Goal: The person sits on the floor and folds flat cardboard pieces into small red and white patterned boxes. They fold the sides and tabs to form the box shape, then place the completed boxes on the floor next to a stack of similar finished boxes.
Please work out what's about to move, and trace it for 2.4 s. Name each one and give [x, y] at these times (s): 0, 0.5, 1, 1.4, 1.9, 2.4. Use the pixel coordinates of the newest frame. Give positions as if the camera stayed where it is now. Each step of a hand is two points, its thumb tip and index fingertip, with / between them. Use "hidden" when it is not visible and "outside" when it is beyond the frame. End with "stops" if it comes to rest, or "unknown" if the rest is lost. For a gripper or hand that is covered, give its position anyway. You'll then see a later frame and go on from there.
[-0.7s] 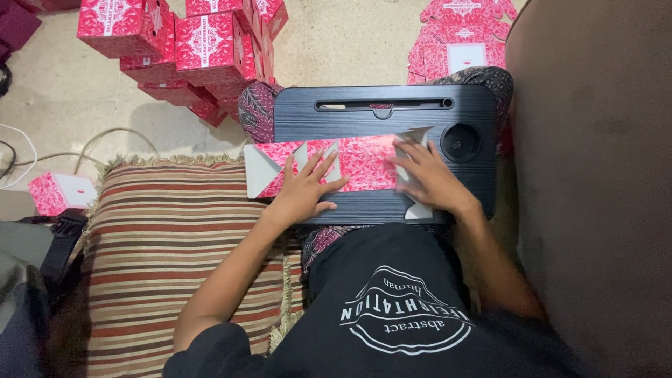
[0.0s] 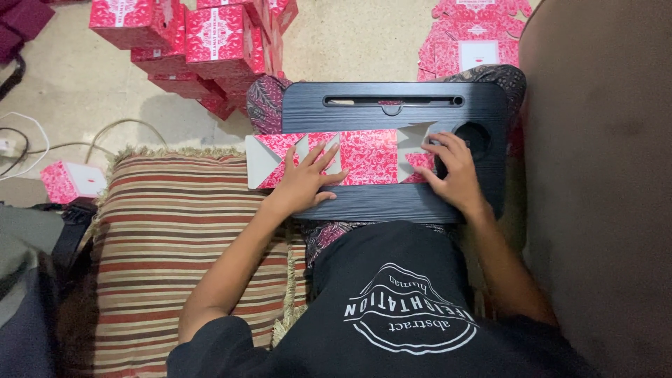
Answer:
red and white patterned cardboard box blank: [344, 158] [351, 158] [339, 159] [338, 177] [345, 143] [347, 150]
left hand: [333, 198]/[343, 178] [337, 189]/[346, 167] [368, 176]/[369, 172] [360, 176]/[365, 163] [338, 153]/[321, 118] [357, 159]/[346, 127]
right hand: [412, 173]/[419, 151] [417, 178]/[426, 148] [401, 166]/[404, 161] [377, 163]/[374, 147] [407, 155]/[406, 159] [397, 163]/[399, 171]

